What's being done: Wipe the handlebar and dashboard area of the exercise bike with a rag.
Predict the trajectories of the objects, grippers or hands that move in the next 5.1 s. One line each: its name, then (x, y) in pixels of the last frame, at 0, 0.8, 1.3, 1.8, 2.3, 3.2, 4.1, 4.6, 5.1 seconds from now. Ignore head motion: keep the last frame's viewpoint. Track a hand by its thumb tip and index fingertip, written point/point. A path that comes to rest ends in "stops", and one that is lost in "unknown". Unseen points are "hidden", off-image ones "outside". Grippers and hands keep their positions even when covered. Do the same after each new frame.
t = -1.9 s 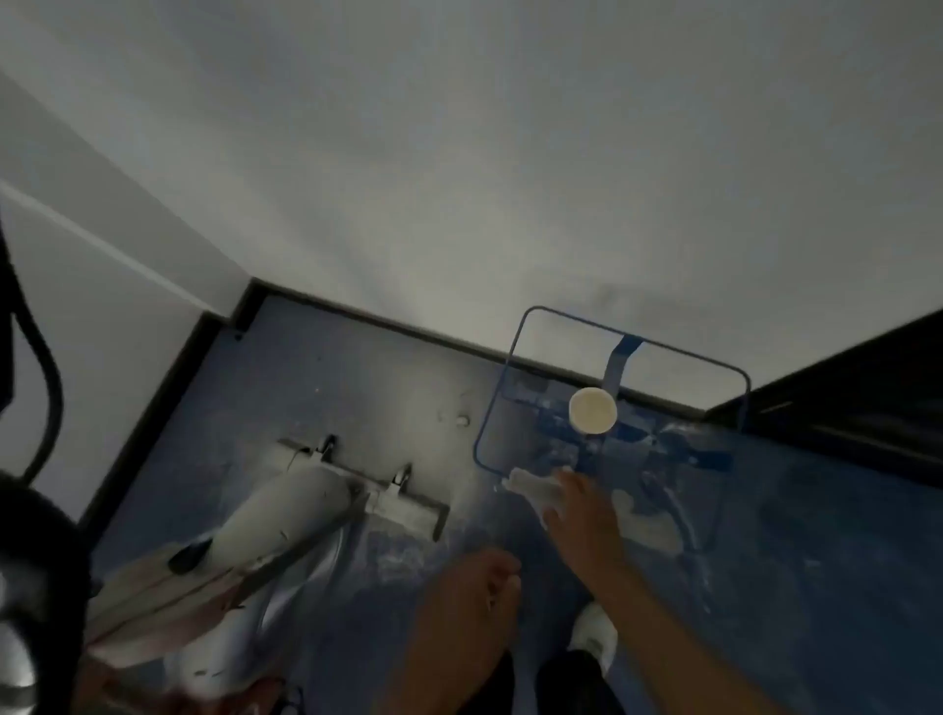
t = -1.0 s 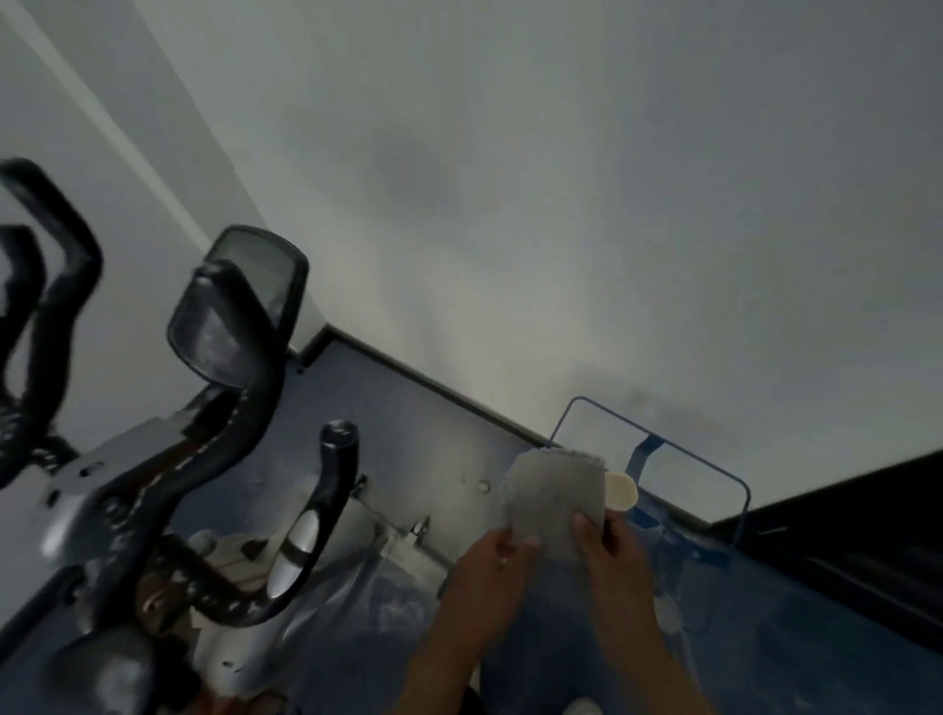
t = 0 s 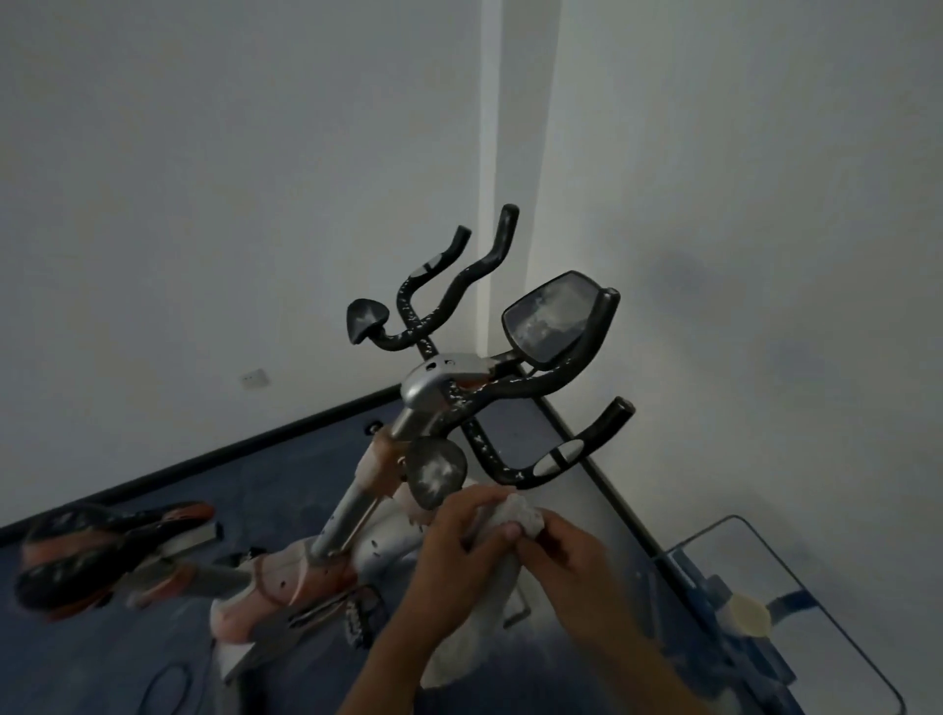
white-grey rag: (494, 568) (406, 488) (432, 482) (416, 485) (424, 484) (417, 480) (402, 462) (401, 449) (411, 447)
left hand: (512, 525)/(513, 497) (412, 485)/(410, 478) (437, 489)/(431, 481) (417, 497)/(421, 485) (419, 497)/(425, 483) (413, 489)/(422, 474) (399, 467)/(406, 459) (399, 458)/(407, 446) (405, 458)/(413, 446)
right hand: (516, 539)/(505, 518) (539, 493)/(548, 455) stops

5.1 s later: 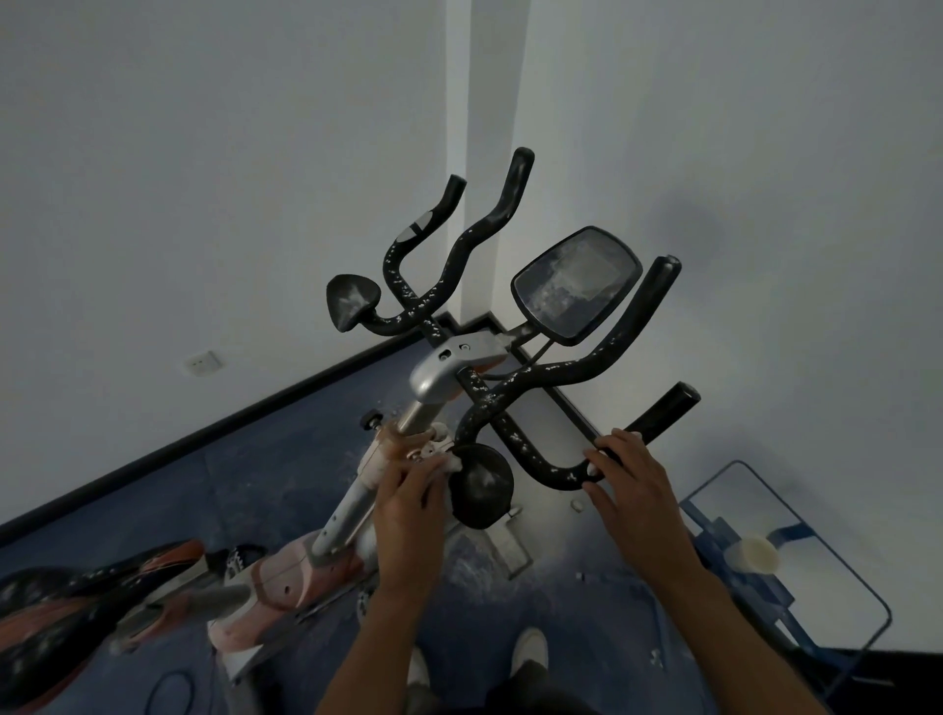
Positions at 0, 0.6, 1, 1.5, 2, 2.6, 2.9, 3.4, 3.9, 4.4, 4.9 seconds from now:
white-grey rag: (449, 463) (469, 482) (467, 490) (466, 508) (469, 497) (471, 503) (480, 501) (478, 495) (470, 497) (397, 575) (395, 538)
left hand: (443, 476)/(454, 463) (464, 494)/(474, 484) (463, 504)/(469, 491) (468, 509)/(470, 500) (475, 497)/(477, 491) (474, 507)/(478, 500) (486, 509)/(491, 496) (475, 509)/(484, 497) (469, 508)/(475, 497) (504, 493)/(508, 482) (503, 495)/(509, 480)

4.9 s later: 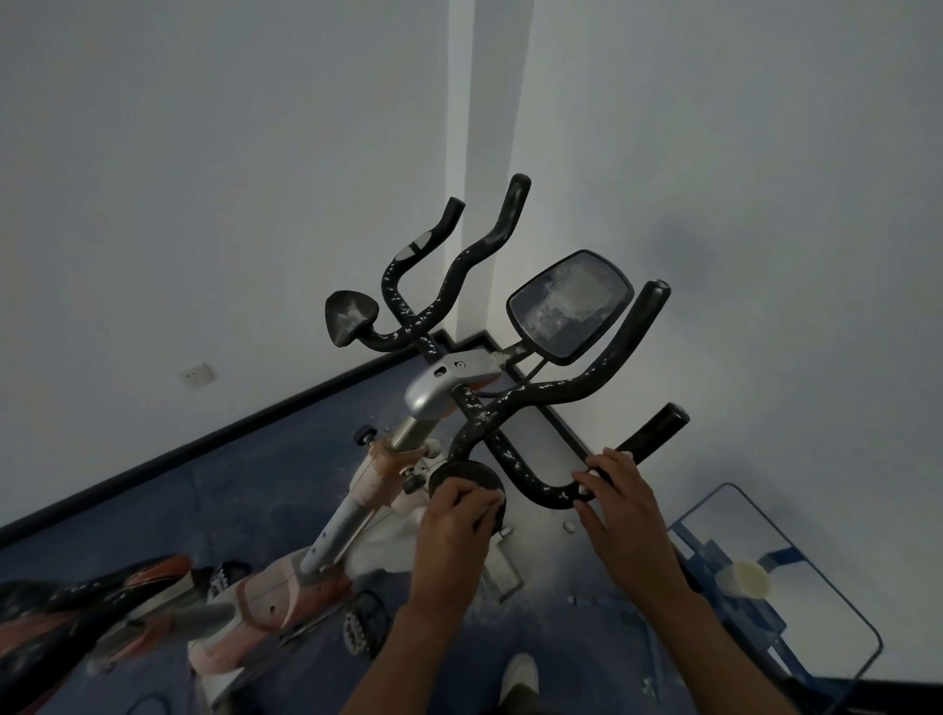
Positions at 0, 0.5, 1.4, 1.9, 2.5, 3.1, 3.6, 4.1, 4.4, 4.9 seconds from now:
white-grey rag: (386, 554) (387, 571) hidden hidden (457, 456) (485, 453) (467, 468) (427, 490) (444, 582) (451, 529)
left hand: (495, 512)/(501, 498) (472, 513)/(478, 497) (444, 502)/(452, 487) (489, 487)/(495, 483) (460, 465)/(465, 468) (477, 465)/(488, 459) (462, 489)/(471, 469) (427, 497)/(431, 491) (437, 499)/(441, 493) (454, 531)/(460, 520)

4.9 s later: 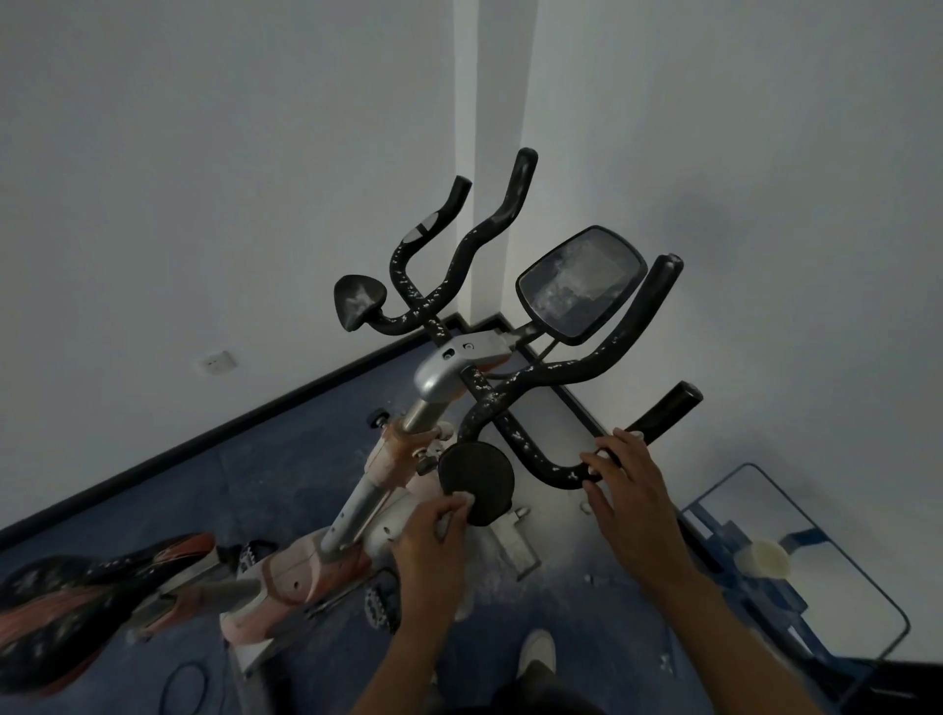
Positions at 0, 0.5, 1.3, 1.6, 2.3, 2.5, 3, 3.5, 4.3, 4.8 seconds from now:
white-grey rag: (460, 509) (531, 523) (638, 570) (679, 507) (706, 429) (697, 414) (709, 447) (697, 413) (706, 401) (675, 441)
left hand: (462, 510)/(468, 500) (534, 502)/(540, 497) (522, 481)/(509, 459) (517, 476)/(509, 460) stops
right hand: (590, 484)/(589, 457) (579, 483)/(583, 455) (658, 498)/(645, 483) (702, 429)/(703, 427) (700, 413)/(703, 403) (696, 415)/(701, 403) (717, 403)/(718, 397) (700, 391)/(691, 385) (708, 380)/(701, 375) (664, 428)/(677, 425)

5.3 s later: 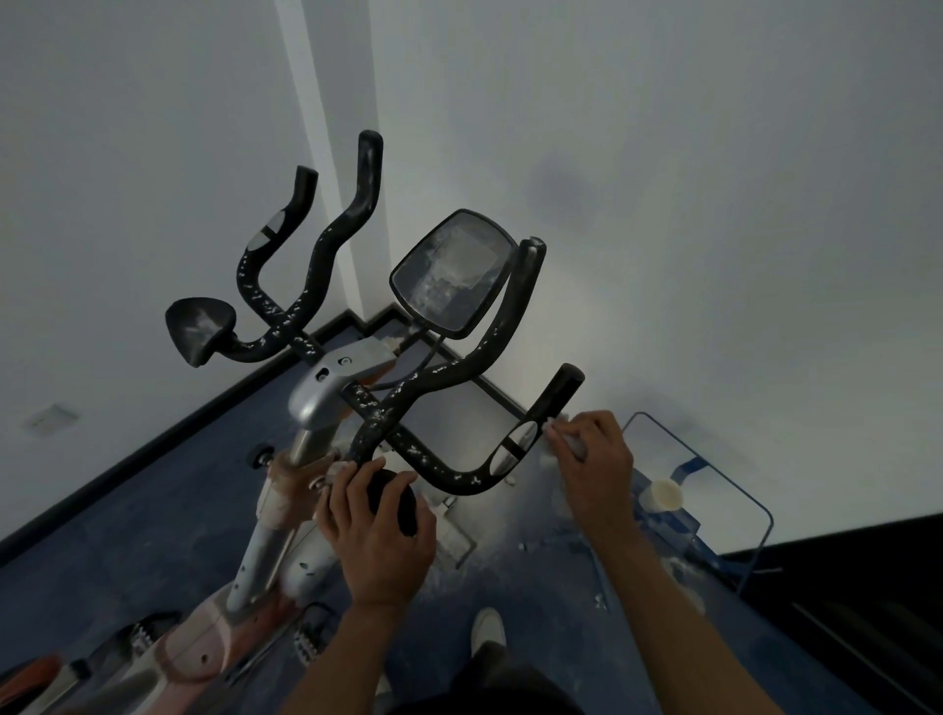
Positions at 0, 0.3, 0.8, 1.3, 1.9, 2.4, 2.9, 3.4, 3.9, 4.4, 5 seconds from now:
white-grey rag: (563, 442) (553, 422) (542, 425) (533, 420) (533, 411) (534, 456) (529, 469) (541, 455) (528, 455) (519, 464) (516, 433)
right hand: (556, 432)/(563, 428) (543, 416)/(551, 407) (538, 415)/(545, 406) (527, 413)/(535, 401) (533, 411)/(538, 396) (538, 391)/(537, 382) (543, 442)/(543, 437) (558, 419)/(563, 412) (532, 444)/(537, 434) (521, 455)/(527, 443) (518, 429)/(518, 421)

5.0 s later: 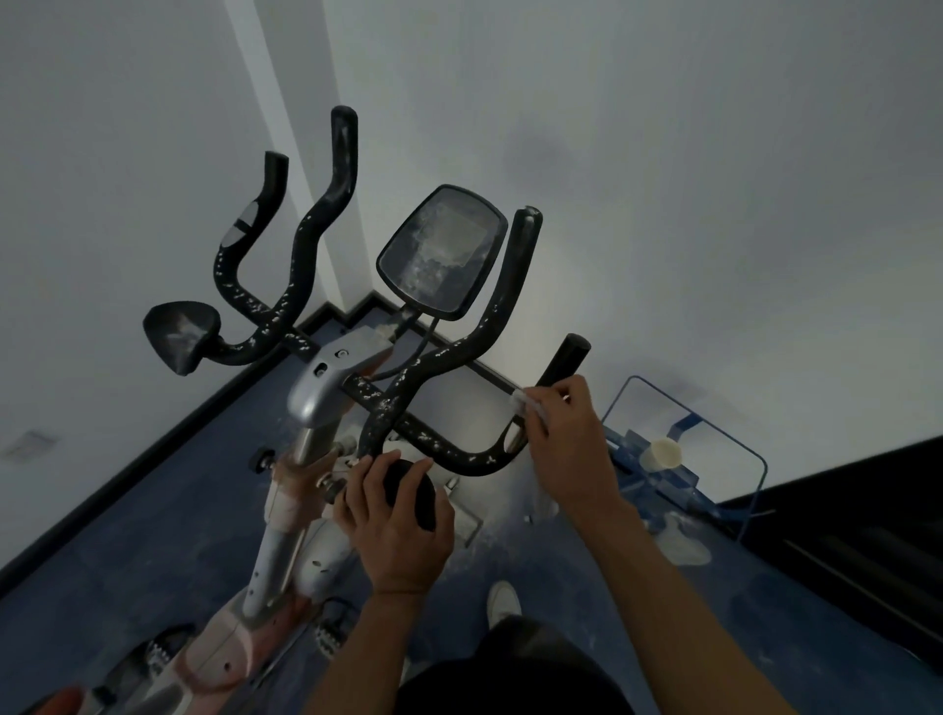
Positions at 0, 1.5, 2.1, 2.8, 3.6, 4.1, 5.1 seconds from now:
white-grey rag: (528, 408) (502, 490) (492, 468) (476, 472) (464, 465) (452, 466) (471, 484)
right hand: (530, 405)/(528, 396) (504, 453)/(504, 442) (496, 473)/(489, 465) (478, 486)/(475, 475) (470, 475)/(468, 470) (454, 477)/(451, 475) (446, 468)/(436, 465)

